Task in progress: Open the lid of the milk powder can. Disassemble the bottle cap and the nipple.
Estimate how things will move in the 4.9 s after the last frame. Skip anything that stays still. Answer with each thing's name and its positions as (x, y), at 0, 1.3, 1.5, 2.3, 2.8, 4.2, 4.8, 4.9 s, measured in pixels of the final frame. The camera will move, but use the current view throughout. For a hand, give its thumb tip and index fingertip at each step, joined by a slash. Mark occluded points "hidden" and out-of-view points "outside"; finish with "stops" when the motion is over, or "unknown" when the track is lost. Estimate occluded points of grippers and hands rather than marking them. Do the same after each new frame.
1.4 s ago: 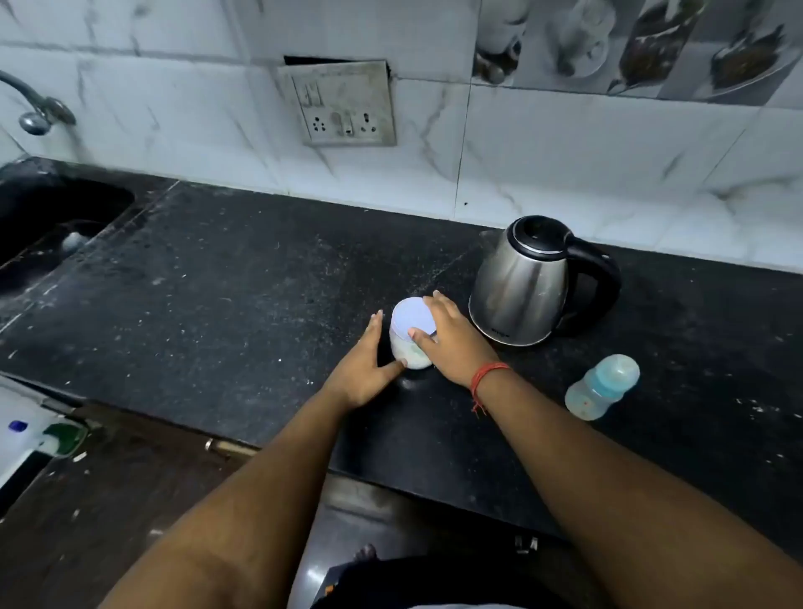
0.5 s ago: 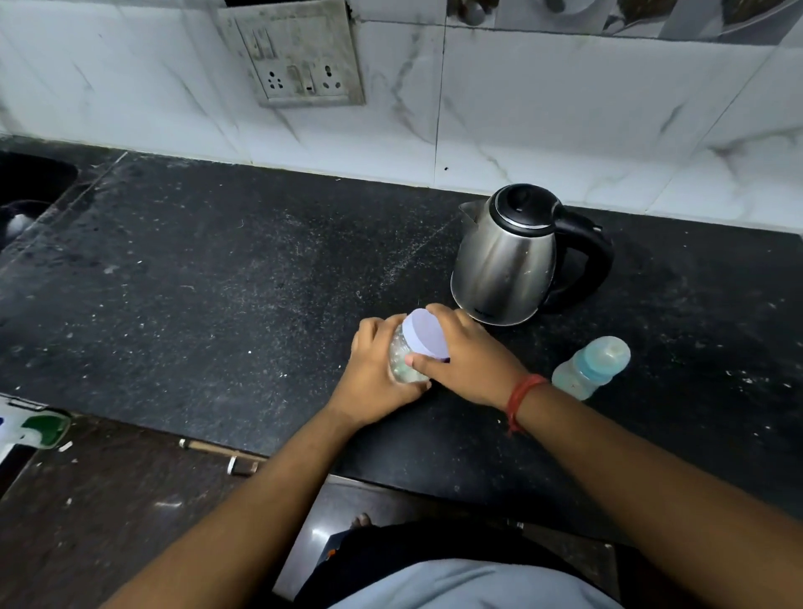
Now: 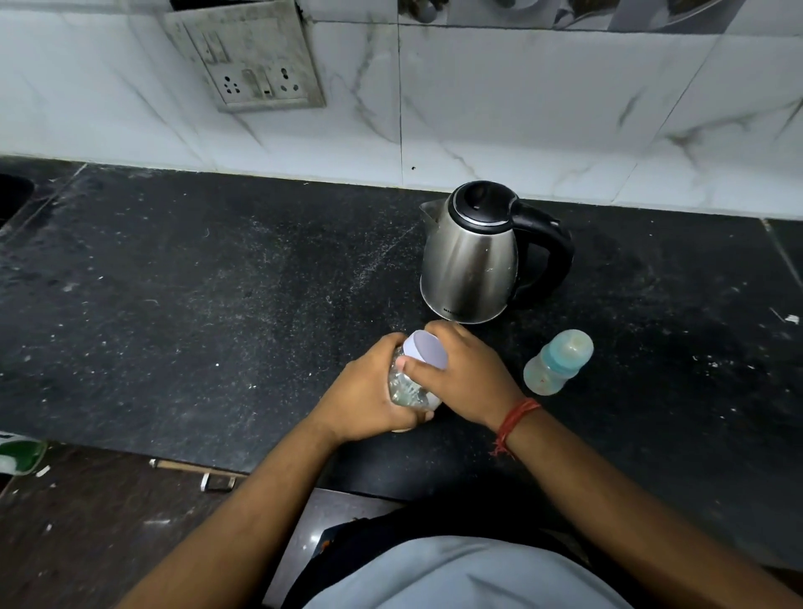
clear milk powder jar: (413, 383) (351, 329) (352, 330) (362, 331) stops
clear baby bottle body: (546, 372) (546, 372) (546, 372) (546, 372) (546, 372) (482, 370) (479, 376) (480, 378)
clear dome bottle cap: (572, 347) (572, 347) (572, 347) (572, 347) (572, 347) (532, 333) (557, 320) (571, 317)
nipple with blue screw ring: (562, 357) (562, 357) (562, 357) (562, 357) hidden (507, 348) (510, 339) (512, 340)
left hand: (429, 417)/(420, 347) (369, 362)/(341, 304) (370, 364)/(338, 306) (394, 330)/(365, 270) (512, 367)/(490, 298) (513, 378)/(501, 338) (508, 372)/(507, 340) (511, 374)/(508, 345)
right hand: (402, 363)/(423, 346) (404, 370)/(422, 316) (400, 372)/(419, 319) (422, 353)/(435, 313) (548, 332)/(564, 307) (498, 323)/(507, 337) (517, 320)/(509, 308) (535, 314)/(525, 300)

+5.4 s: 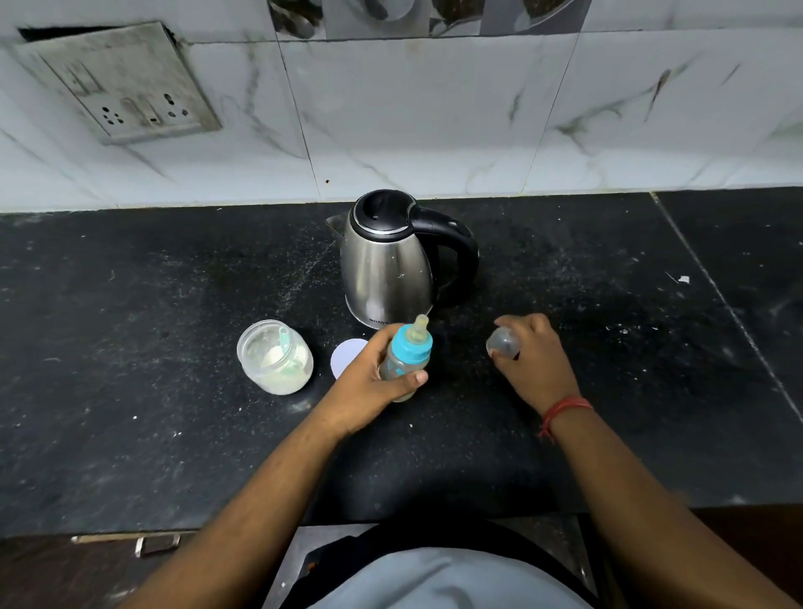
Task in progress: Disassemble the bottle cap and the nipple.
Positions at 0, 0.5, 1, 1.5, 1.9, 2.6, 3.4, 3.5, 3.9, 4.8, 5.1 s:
clear baby bottle body: (400, 373) (397, 364) (416, 353) (420, 354) (416, 366) (404, 350) (403, 345) (403, 345) (405, 331) (464, 345) (461, 344)
nipple with blue screw ring: (413, 340) (408, 333) (434, 317) (435, 310) (427, 305) (412, 298) (420, 304) (421, 303) (478, 273) (550, 351) (549, 353)
left hand: (423, 377)/(417, 333) (420, 368)/(410, 328) (436, 361)/(422, 320) (425, 372)/(439, 317) (441, 374)/(443, 344) (432, 354)/(423, 328) (429, 357)/(414, 325) (431, 358)/(416, 323) (424, 349)/(407, 320) (476, 363)/(472, 330) (473, 365)/(465, 328)
right hand: (494, 354)/(498, 324) (492, 339)/(507, 309) (404, 319)/(409, 314) (404, 322)/(396, 309) (405, 320)/(380, 300) (427, 312)/(414, 277) (409, 324)/(413, 296) (409, 323)/(411, 297) (460, 292)/(470, 264) (537, 365)/(555, 340) (534, 370)/(560, 335)

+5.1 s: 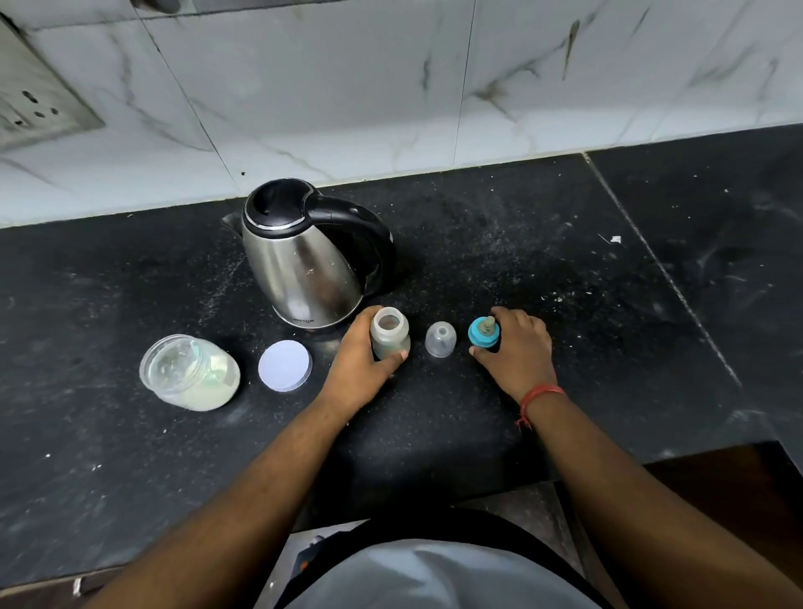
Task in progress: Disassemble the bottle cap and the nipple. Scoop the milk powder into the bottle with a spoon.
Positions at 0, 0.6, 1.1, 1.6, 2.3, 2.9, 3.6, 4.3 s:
clear milk powder jar: (191, 373) (191, 373) (191, 373) (180, 375) (199, 368) (234, 356) (238, 351) (223, 346)
small mint green scoop: (198, 354) (198, 354) (194, 356) (190, 358) (212, 355) (237, 349) (251, 356) (232, 340)
left hand: (404, 353)/(392, 316) (358, 345)/(329, 295) (198, 360)/(148, 317) (197, 405)/(147, 350) (230, 393)/(178, 336) (265, 382)/(212, 325) (268, 375)/(220, 318) (252, 372)/(199, 321)
right hand: (471, 350)/(495, 311) (409, 307)/(428, 249) (258, 349)/(248, 301) (226, 371)/(210, 336) (219, 351)/(201, 339) (250, 351)/(246, 334) (247, 347)/(250, 340) (243, 332)/(240, 332)

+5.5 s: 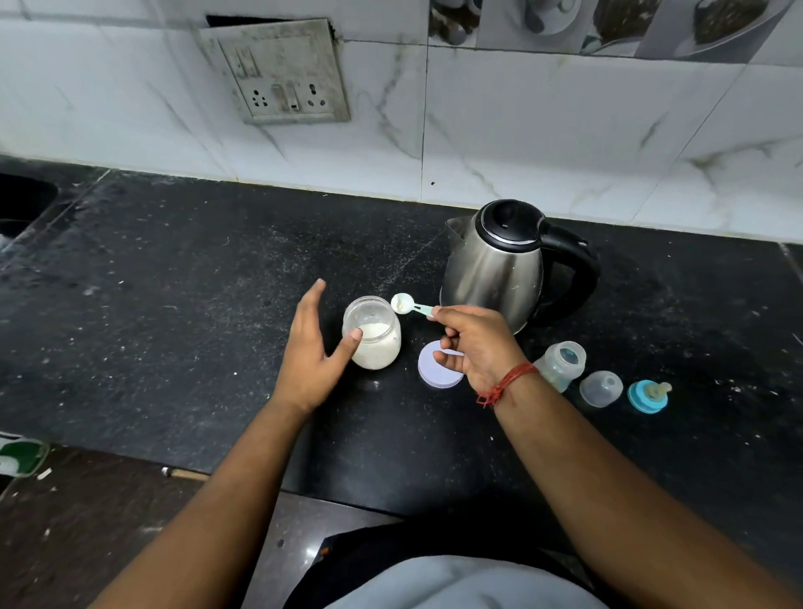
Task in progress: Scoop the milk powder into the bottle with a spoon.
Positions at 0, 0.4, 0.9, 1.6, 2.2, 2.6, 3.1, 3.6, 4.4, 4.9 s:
clear baby bottle body: (560, 365) (560, 365) (560, 365) (537, 350) (495, 338) (486, 333) (496, 332) (514, 346) (534, 359) (534, 359)
small mint green scoop: (414, 306) (479, 298) (594, 319) (592, 331) (533, 331) (514, 324) (525, 327) (561, 325) (576, 328) (434, 301)
left hand: (359, 325)/(322, 282) (449, 321)/(421, 267) (560, 379)/(549, 333) (562, 367)/(549, 325) (517, 358)/(504, 317) (508, 351)/(494, 311) (516, 350)/(502, 309) (530, 363)/(520, 324) (541, 382)/(511, 326) (393, 317)/(374, 283)
right hand: (432, 309)/(426, 316) (497, 303)/(491, 310) (617, 327)/(603, 330) (615, 338)/(610, 341) (543, 331)/(544, 337) (527, 334)/(540, 336) (537, 326)/(538, 325) (584, 332)/(581, 335) (598, 334)/(597, 335) (455, 300)/(454, 306)

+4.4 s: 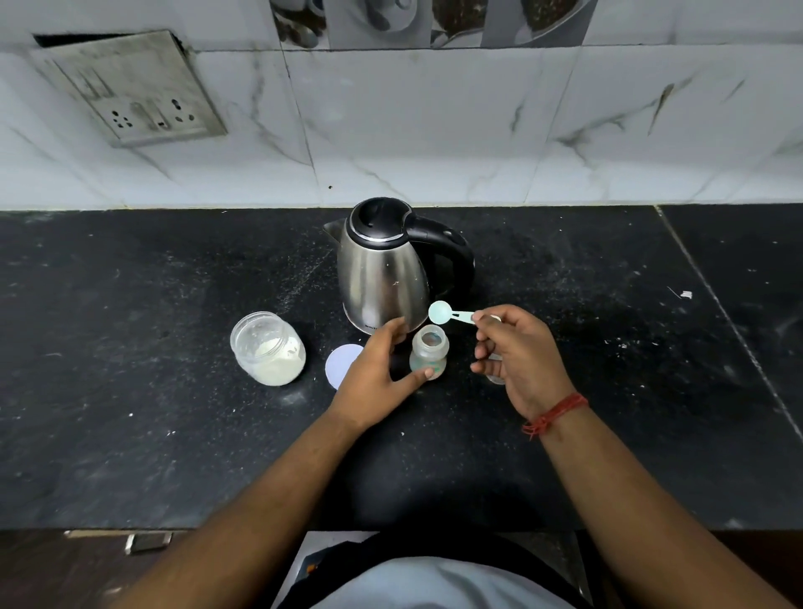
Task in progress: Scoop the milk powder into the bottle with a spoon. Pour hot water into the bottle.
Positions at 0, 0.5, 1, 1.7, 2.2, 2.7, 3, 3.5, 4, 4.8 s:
clear baby bottle body: (429, 352) (429, 352) (429, 352) (429, 352) (429, 352) (430, 349) (423, 350) (349, 326) (313, 310) (300, 295)
small mint green scoop: (452, 314) (311, 309) (257, 331) (265, 342) (271, 350) (271, 350) (271, 350) (271, 350) hidden hidden
steel kettle with black handle: (388, 266) (388, 266) (388, 266) (388, 266) (388, 266) (388, 266) (389, 266) (387, 268) (392, 280) (423, 286)
left hand: (433, 371)/(405, 320) (263, 332)/(244, 299) (210, 337)/(193, 301) (274, 331)/(257, 283) (411, 357)/(399, 313) (445, 364)/(435, 328) (440, 360)/(430, 330) (365, 324)/(351, 303) (326, 300)/(306, 275) (335, 298)/(311, 274)
right hand: (473, 317)/(470, 318) (333, 304)/(332, 310) (261, 324)/(267, 324) (301, 314)/(306, 310) (455, 273)/(454, 271) (449, 276)/(458, 248) (439, 269)/(441, 254) (429, 264)/(433, 253) (434, 270)/(434, 246) (479, 252)/(493, 234)

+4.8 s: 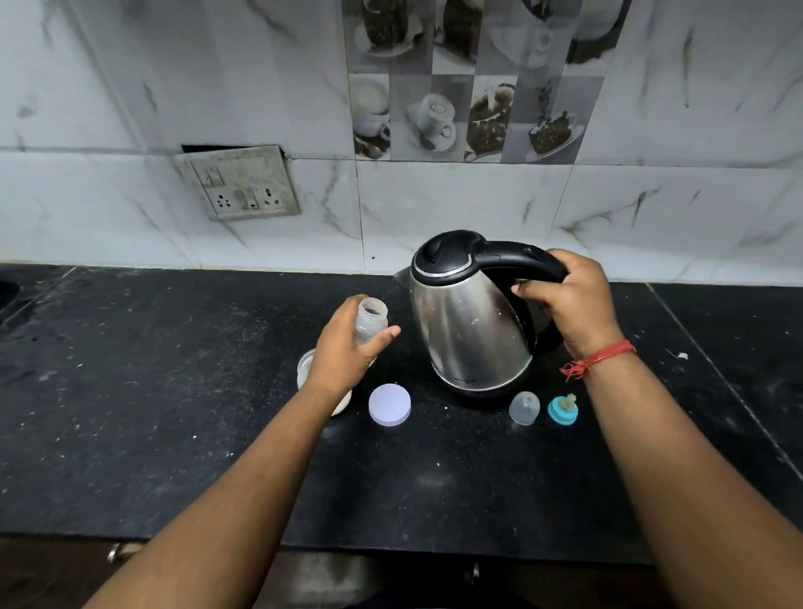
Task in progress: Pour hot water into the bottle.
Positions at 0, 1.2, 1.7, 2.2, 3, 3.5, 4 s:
clear baby bottle body: (369, 326) (386, 340) (379, 329) stops
steel kettle with black handle: (472, 314) (485, 317) (480, 302) (472, 296) (466, 291) stops
left hand: (396, 330)/(379, 310) (405, 353)/(393, 320) (398, 341)/(385, 310) (394, 333)/(381, 303) stops
right hand: (513, 291)/(522, 280) (503, 276)/(514, 263) (489, 259)/(496, 247) (474, 253)/(477, 241) (462, 249)/(464, 236) stops

